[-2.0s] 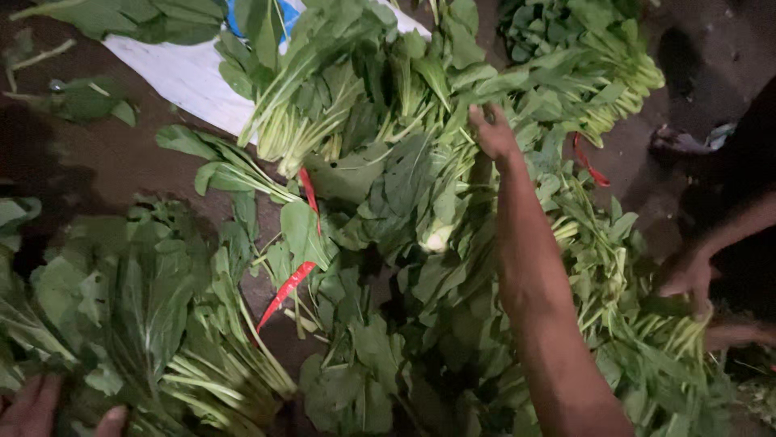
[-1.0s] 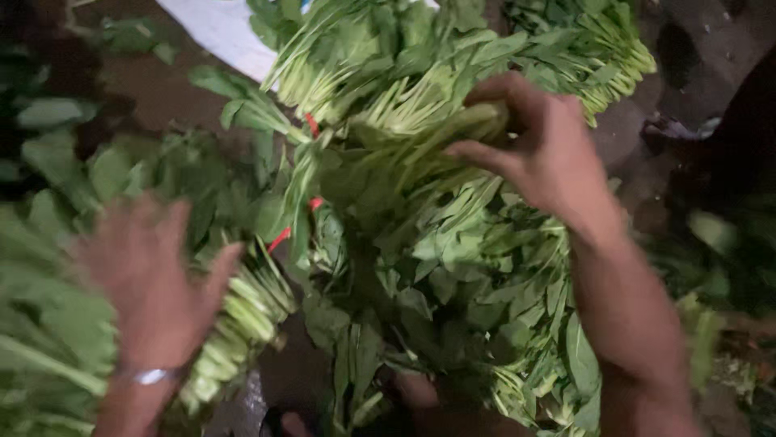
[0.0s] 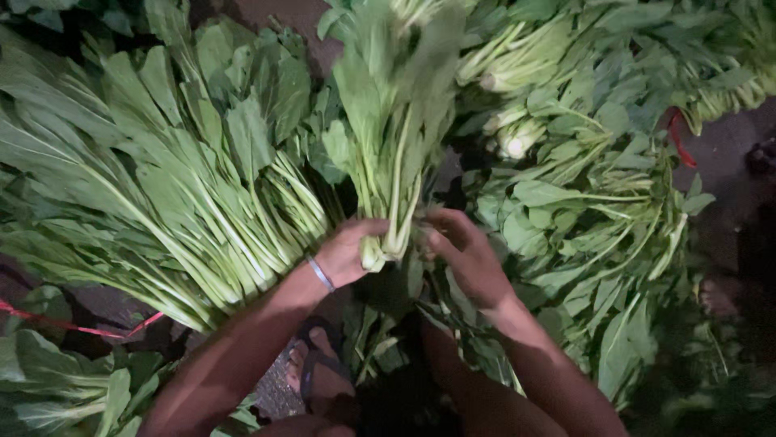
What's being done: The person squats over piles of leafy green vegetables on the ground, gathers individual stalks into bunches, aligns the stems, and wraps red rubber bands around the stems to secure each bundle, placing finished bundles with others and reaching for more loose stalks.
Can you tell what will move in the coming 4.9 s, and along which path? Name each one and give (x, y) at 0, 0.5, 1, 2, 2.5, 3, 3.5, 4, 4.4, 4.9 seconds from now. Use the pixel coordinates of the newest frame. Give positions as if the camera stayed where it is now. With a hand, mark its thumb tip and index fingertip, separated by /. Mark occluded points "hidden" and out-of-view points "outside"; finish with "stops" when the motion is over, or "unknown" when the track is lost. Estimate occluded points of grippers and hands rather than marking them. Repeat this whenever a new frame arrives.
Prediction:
bunch of leafy greens: (390, 140) (374, 152) (382, 148) (383, 156) (373, 141) (452, 203) (381, 368) (394, 201) (130, 242) (145, 241)
left hand: (385, 221)/(402, 227) (378, 219)/(386, 235) (389, 214)/(401, 227) (382, 220)/(396, 220) (349, 210)/(385, 194) (400, 303)/(396, 279) (379, 295)/(374, 268) (404, 295)/(373, 250) (252, 261)/(230, 252) (254, 296)/(259, 304)
right hand: (430, 239)/(425, 217) (369, 275)/(376, 234) (377, 271)/(382, 259) (396, 255)/(421, 216) (401, 302)/(399, 267) (392, 294)/(393, 266) (372, 284)/(360, 288) (366, 250)/(364, 224) (175, 200)/(209, 124) (203, 231)/(173, 156)

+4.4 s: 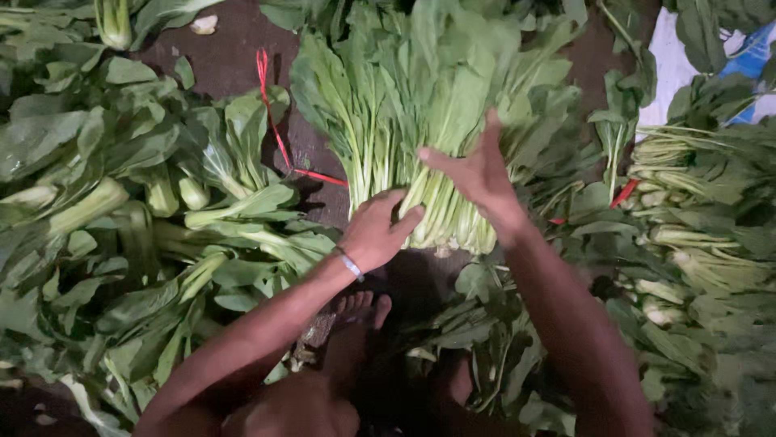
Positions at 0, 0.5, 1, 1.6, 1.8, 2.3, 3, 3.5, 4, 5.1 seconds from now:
bunch of leafy greens: (455, 134) (435, 137) (450, 126) (450, 126) (450, 126) (450, 126) hidden hidden hidden hidden
small leafy green stalk: hidden hidden hidden (586, 224) (637, 224) (492, 167) (480, 176) stops
bunch of leafy greens: hidden hidden hidden hidden hidden hidden (736, 292) (728, 284) outside (597, 257)
left hand: (424, 208)/(407, 187) (377, 227)/(365, 235) (376, 187)/(352, 122) (462, 195)/(488, 149) (470, 202)/(476, 181) (475, 179)/(489, 134) (471, 199)/(493, 166) (503, 250)/(533, 213) (581, 287)/(584, 267) (565, 302)/(540, 285)
right hand: (445, 128)/(488, 103) (420, 159)/(460, 101) (575, 163)/(587, 158) (606, 213)/(622, 214) (695, 228)/(705, 227) (459, 240)/(471, 223) (539, 242)/(566, 223) (628, 258)/(668, 254) outside (500, 334)/(529, 327)

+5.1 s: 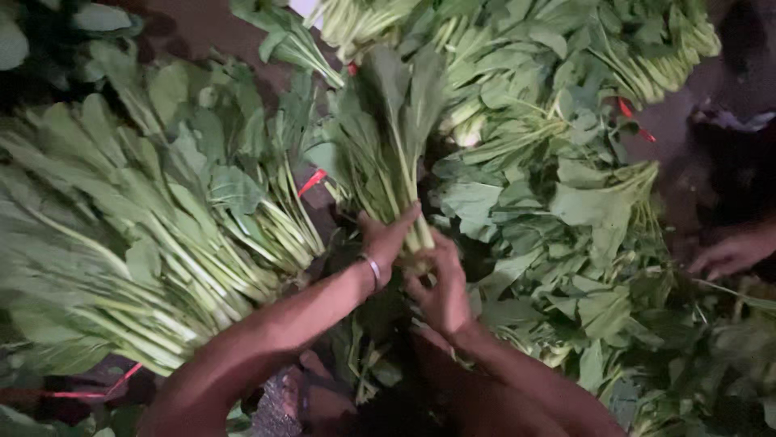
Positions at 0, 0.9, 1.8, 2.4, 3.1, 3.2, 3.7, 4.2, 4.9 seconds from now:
bunch of leafy greens: (390, 152) (372, 171) (188, 230) (178, 226) stops
bunch of leafy greens: hidden hidden hidden (473, 43) (466, 7) outside (351, 165) (417, 172) (409, 127)
left hand: (418, 198)/(400, 199) (384, 241)/(394, 218) (193, 266)/(111, 232) (194, 248)/(123, 220) (243, 239)/(168, 187) (276, 230)/(232, 184) (404, 196)/(402, 186) (423, 239)/(422, 237) (395, 192)/(418, 210)
right hand: (407, 274)/(417, 245) (405, 260)/(417, 200) (227, 284)/(204, 210) (417, 104)/(408, 65) outside outside (426, 214)/(437, 191) (507, 210)/(522, 200) (468, 205)/(455, 182)

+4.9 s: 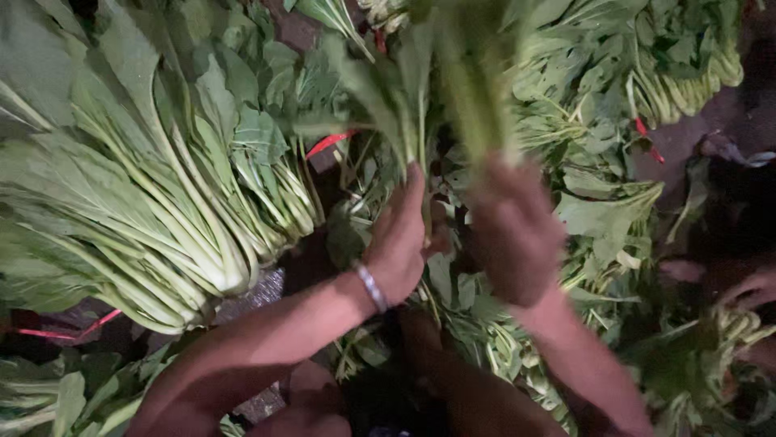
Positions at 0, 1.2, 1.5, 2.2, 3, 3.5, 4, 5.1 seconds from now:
bunch of leafy greens: (443, 103) (470, 281) (390, 309) (226, 139) (180, 145) (216, 114) stops
left hand: (413, 171)/(431, 193) (400, 258)/(385, 210) (404, 266)/(383, 227) (288, 178)/(261, 165) (236, 130)/(214, 75) (250, 137)/(222, 89) (298, 162)/(281, 104) (259, 174)/(250, 135)
right hand: (489, 195)/(478, 169) (422, 246)/(400, 220) (378, 275)/(365, 253) (206, 96)/(243, 57) (247, 219)/(230, 159) (439, 75)/(446, 56) (430, 135)/(421, 104) (441, 112)/(451, 65)

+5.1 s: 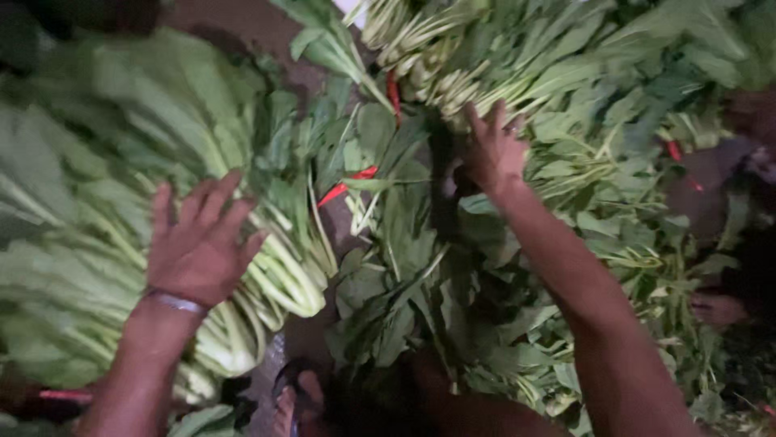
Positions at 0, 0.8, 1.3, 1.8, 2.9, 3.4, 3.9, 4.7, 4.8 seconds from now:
large bunch of leafy greens: (558, 79) (576, 82) (709, 70) outside (358, 177) (252, 192) (264, 191) (274, 198) (270, 199)
left hand: (270, 232)/(261, 191) (282, 218)/(300, 206) (300, 210)/(301, 191) (432, 197)/(439, 163) (386, 264)/(365, 195) (296, 292)/(225, 241) (260, 214)/(263, 183) (270, 199)/(254, 166) (272, 196)/(258, 162)
right hand: (457, 146)/(467, 99) (504, 142)/(505, 107) outside outside (376, 229)/(406, 140) (299, 261)/(297, 211) (345, 211)/(342, 197) (326, 231)/(336, 187) (322, 228)/(325, 182)

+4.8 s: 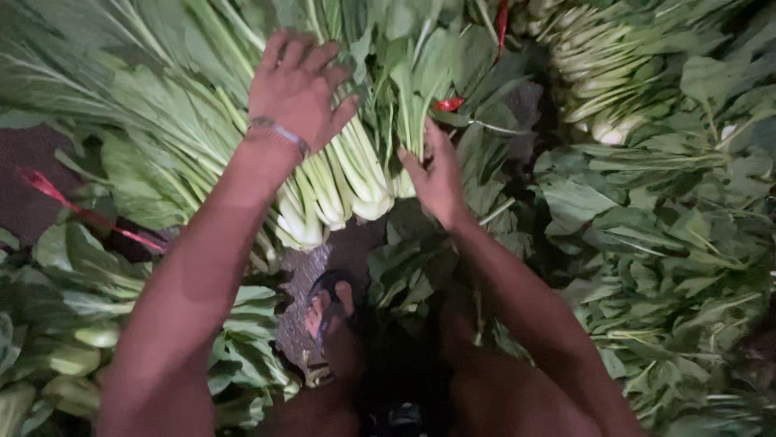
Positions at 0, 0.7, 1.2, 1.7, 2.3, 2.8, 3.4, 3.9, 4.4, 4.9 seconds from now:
large bunch of leafy greens: (352, 103) (326, 94) (267, 133) (267, 133) (267, 133) (267, 133) (267, 133) hidden hidden hidden
bunch of leafy greens: hidden hidden hidden (463, 61) (453, 22) (506, 50) (393, 94) (334, 94) (335, 95) (359, 106)
red plastic tie string: (97, 221) (97, 221) (97, 221) (97, 221) (122, 239) (142, 260) (175, 232) (158, 203) (201, 109) (205, 110)
left hand: (351, 104)/(345, 65) (362, 119)/(363, 88) (231, 88)/(200, 31) (179, 242)/(144, 218) (219, 235)/(214, 216) (165, 260)/(156, 260) (212, 214)/(177, 193) (296, 145)/(271, 89) (319, 154)/(343, 116) (317, 146)/(327, 116)
right hand: (390, 150)/(406, 102) (373, 115)/(373, 92) (439, 110)/(432, 88) (496, 119)/(504, 105) (449, 91)/(461, 61) (497, 71)/(512, 32) (398, 98)/(401, 84) (333, 157)/(345, 105) (341, 154)/(330, 114) (440, 106)/(442, 88)

